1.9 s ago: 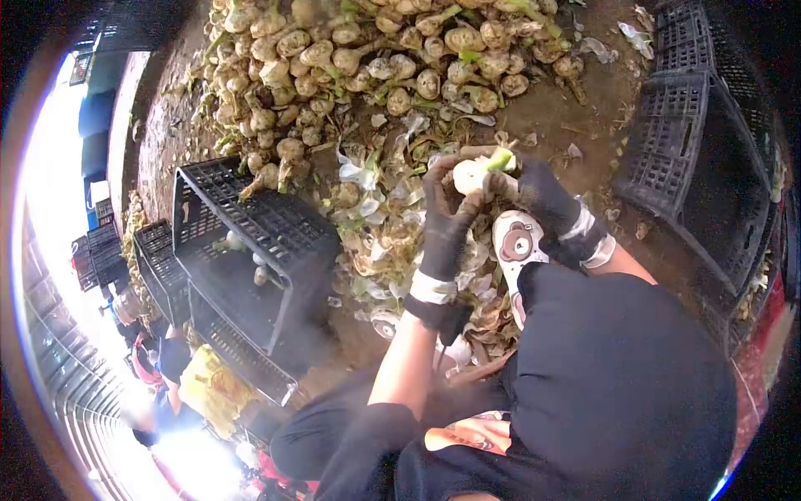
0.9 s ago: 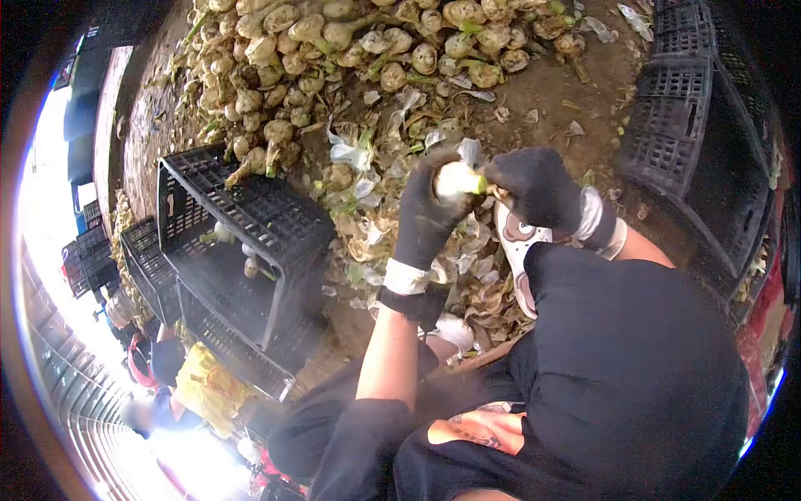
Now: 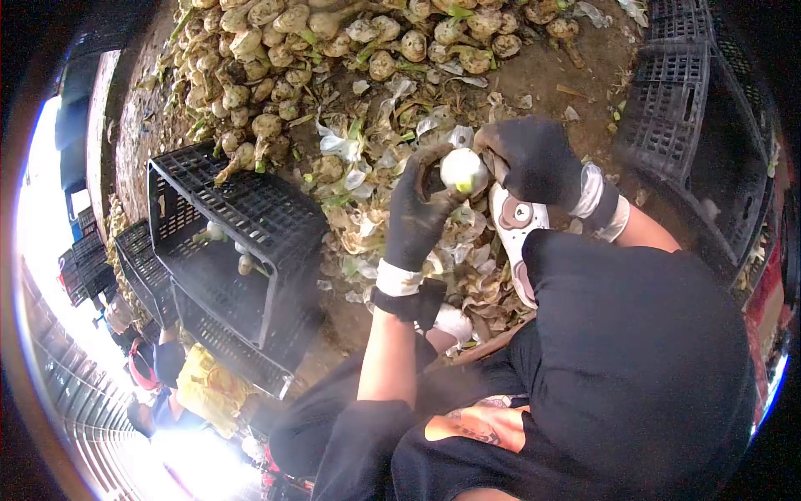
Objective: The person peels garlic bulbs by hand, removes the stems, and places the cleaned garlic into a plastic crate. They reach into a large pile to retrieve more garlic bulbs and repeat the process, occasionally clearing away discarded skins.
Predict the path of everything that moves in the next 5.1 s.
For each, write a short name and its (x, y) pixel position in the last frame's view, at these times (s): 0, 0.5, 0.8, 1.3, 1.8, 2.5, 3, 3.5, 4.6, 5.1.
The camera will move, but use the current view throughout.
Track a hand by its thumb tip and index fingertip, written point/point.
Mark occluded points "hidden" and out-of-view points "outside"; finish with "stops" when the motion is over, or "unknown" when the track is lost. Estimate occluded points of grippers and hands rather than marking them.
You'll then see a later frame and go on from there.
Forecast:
garlic bulb with green stem: (463, 170) (455, 182) (413, 170) (205, 219) hidden hidden hidden hidden hidden hidden
garlic bulb with green stem: (476, 60) (476, 60) (476, 60) (476, 60) (443, 144) (432, 162) (437, 165) (444, 168) (451, 176) (453, 173)
left hand: (464, 192)/(441, 149) (451, 178)/(444, 156) (427, 169)/(409, 148) (216, 249)/(235, 172) (459, 161)/(417, 122) (417, 160)/(415, 143) (458, 162)/(428, 146) (451, 178)/(432, 144) (464, 184)/(431, 129) (463, 179)/(430, 138)
right hand: (491, 163)/(473, 147) (485, 173)/(473, 165) (486, 195)/(474, 180) (473, 67)/(480, 44) (441, 135)/(432, 138) (453, 148)/(446, 137) (472, 152)/(460, 143) (482, 155)/(454, 133) (481, 174)/(465, 154) (461, 166)/(450, 136)

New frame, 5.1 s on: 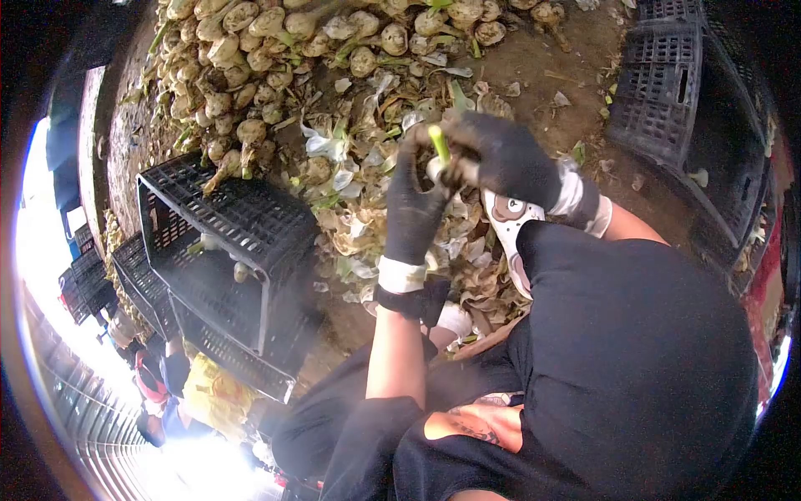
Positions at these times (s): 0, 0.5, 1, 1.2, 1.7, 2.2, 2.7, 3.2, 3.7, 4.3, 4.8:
garlic bulb with green stem: (439, 168) (447, 150) (443, 152) (438, 156) (350, 234) (331, 237) (309, 240) (313, 190) (189, 275) hidden hidden
garlic bulb with green stem: hidden hidden hidden hidden hidden hidden hidden hidden hidden (469, 93) (423, 160)
left hand: (451, 173)/(415, 132) (458, 161)/(420, 119) (422, 147)/(452, 142) (389, 156)/(437, 146) (378, 251)/(344, 242) (338, 305)/(334, 293) (298, 274)/(299, 232) (311, 214)/(310, 190) (198, 313)/(191, 239) (441, 186)/(429, 157) (449, 173)/(404, 140)
right hand: (447, 160)/(434, 130) (456, 137)/(450, 135) (452, 138)/(446, 138) (455, 139)/(445, 136) (374, 224)/(355, 211) (380, 214)/(374, 203) (424, 222)/(409, 215) (344, 210)/(330, 183) (457, 107)/(445, 80) (472, 94)/(462, 84) (422, 152)/(417, 147)

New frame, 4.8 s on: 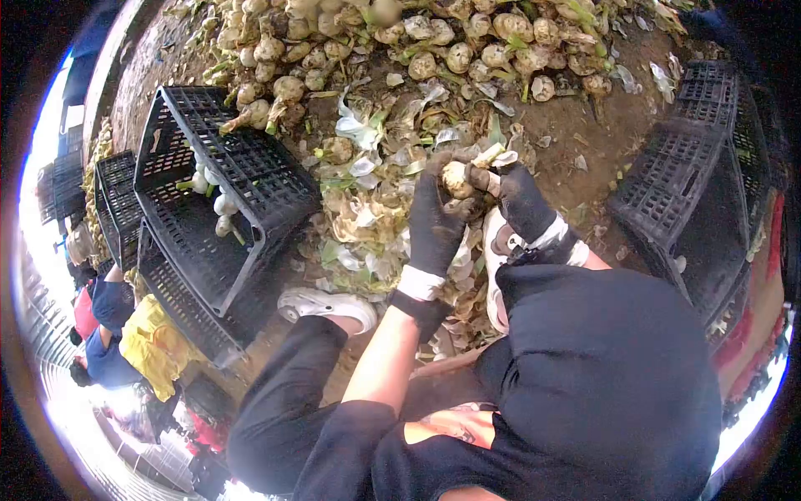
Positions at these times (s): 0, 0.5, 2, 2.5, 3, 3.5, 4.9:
garlic bulb with green stem: (458, 178) (444, 178) (420, 187) (447, 207) (348, 197) (391, 189) hidden
garlic bulb with green stem: (542, 88) (542, 88) (542, 88) (542, 88) (542, 88) (542, 88) (456, 171)
left hand: (476, 196)/(448, 154) (461, 188)/(432, 154) (439, 202)/(411, 166) (443, 225)/(436, 183) (374, 185)/(361, 147) (405, 190)/(379, 153) (452, 206)/(416, 166)
right hand: (462, 170)/(457, 164) (462, 175)/(456, 168) (460, 173)/(452, 143) (461, 152)/(463, 145) (448, 226)/(445, 202) (419, 239)/(416, 227) (458, 176)/(451, 168)

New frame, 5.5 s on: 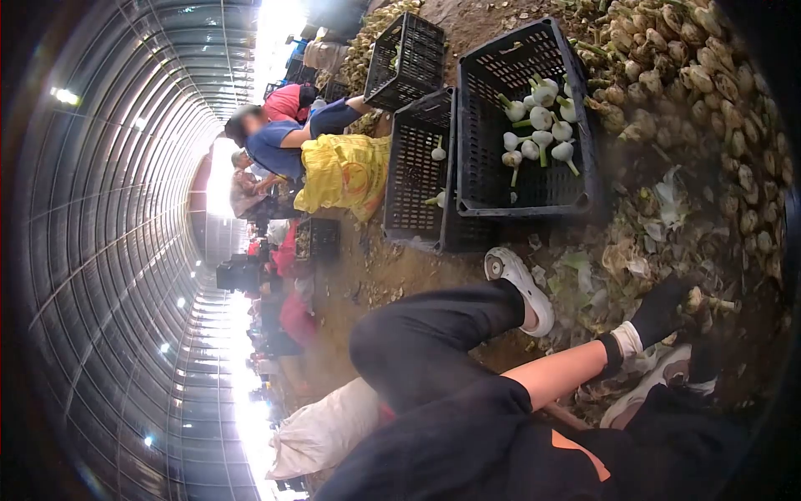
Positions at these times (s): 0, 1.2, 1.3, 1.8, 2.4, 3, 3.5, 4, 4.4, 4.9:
garlic bulb with green stem: (695, 299) (697, 298) (697, 302) (690, 299) (684, 303) (689, 291) (696, 333) (687, 308) (699, 293) (687, 293)
left hand: (686, 323)/(689, 275) (689, 316)/(691, 271) (689, 318)/(691, 274) (686, 295)/(688, 289) (672, 309)/(679, 292) (679, 300)/(680, 267) (676, 342)/(694, 317) (673, 316)/(687, 291) (681, 298)/(686, 272) (678, 271)/(683, 268)
right hand: (691, 313)/(688, 302) (700, 309)/(698, 297) (700, 308)/(696, 295) (690, 314)/(692, 298) (690, 319)/(696, 307) (689, 317)/(694, 309) (720, 292)/(727, 278) (694, 324)/(695, 304) (703, 304)/(707, 291) (695, 300)/(699, 298)

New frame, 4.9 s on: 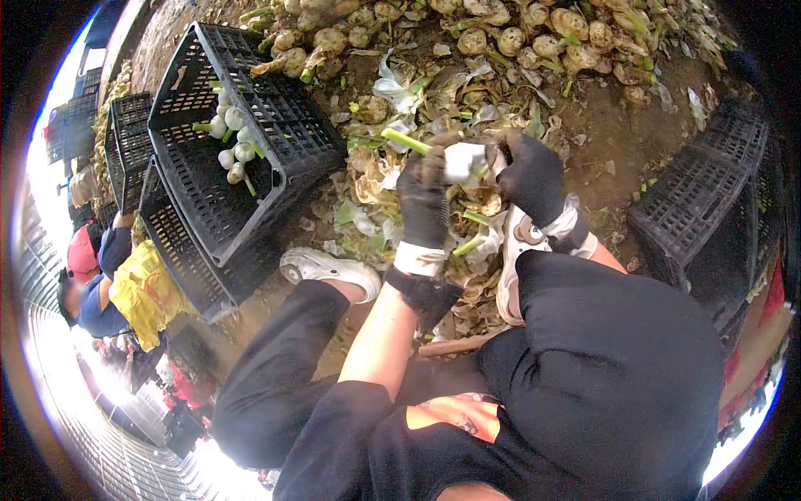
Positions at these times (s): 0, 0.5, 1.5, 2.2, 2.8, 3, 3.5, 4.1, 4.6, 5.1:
garlic bulb with green stem: (459, 163) (387, 129) hidden hidden hidden hidden hidden hidden hidden hidden
garlic bulb with green stem: hidden hidden (454, 143) (449, 140) (449, 148) (446, 145) (466, 158) (455, 148) (453, 154) (457, 161)
left hand: (433, 149)/(443, 138) (335, 128)/(355, 99) (464, 153)/(440, 120) (471, 154)/(434, 116) (472, 159)/(431, 125) (468, 156)/(428, 125) (484, 169)/(446, 130) (462, 162)/(443, 125) (454, 164)/(445, 132) (453, 175)/(451, 140)
right hand: (488, 153)/(493, 148) (528, 108)/(523, 92) (468, 139)/(460, 122) (474, 145)/(457, 124) (505, 122)/(505, 114) (510, 125)/(508, 108) (512, 124)/(510, 117) (487, 150)/(472, 128) (482, 156)/(472, 137) (476, 150)/(476, 142)

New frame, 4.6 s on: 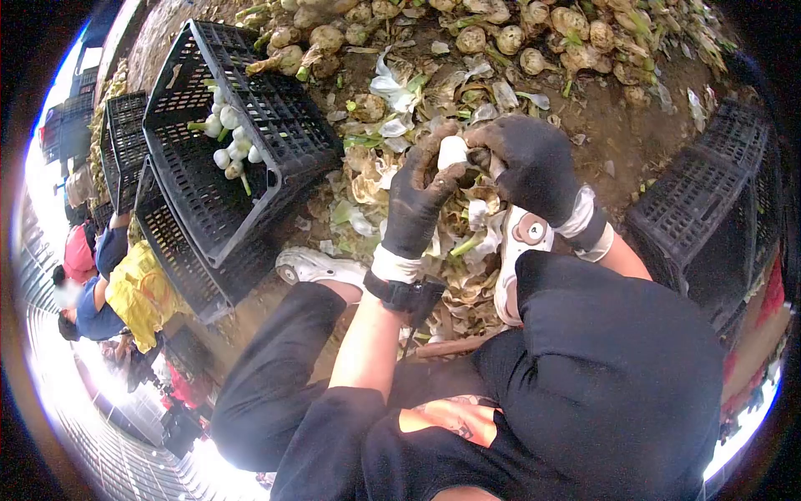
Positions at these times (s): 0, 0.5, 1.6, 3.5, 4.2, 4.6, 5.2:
garlic bulb with green stem: hidden hidden hidden hidden hidden (429, 159) (336, 91)
left hand: (454, 165)/(444, 132) (453, 176)/(450, 140) (441, 175)/(445, 135) (527, 236)/(529, 186) (375, 280)/(361, 252) (410, 228)/(364, 189) (345, 172)/(226, 128)
right hand: (483, 157)/(472, 137) (476, 150)/(476, 143) (488, 143)/(484, 123) (706, 357)/(707, 344) (526, 80)/(518, 61) (456, 145)/(429, 114) (368, 45)/(344, 49)

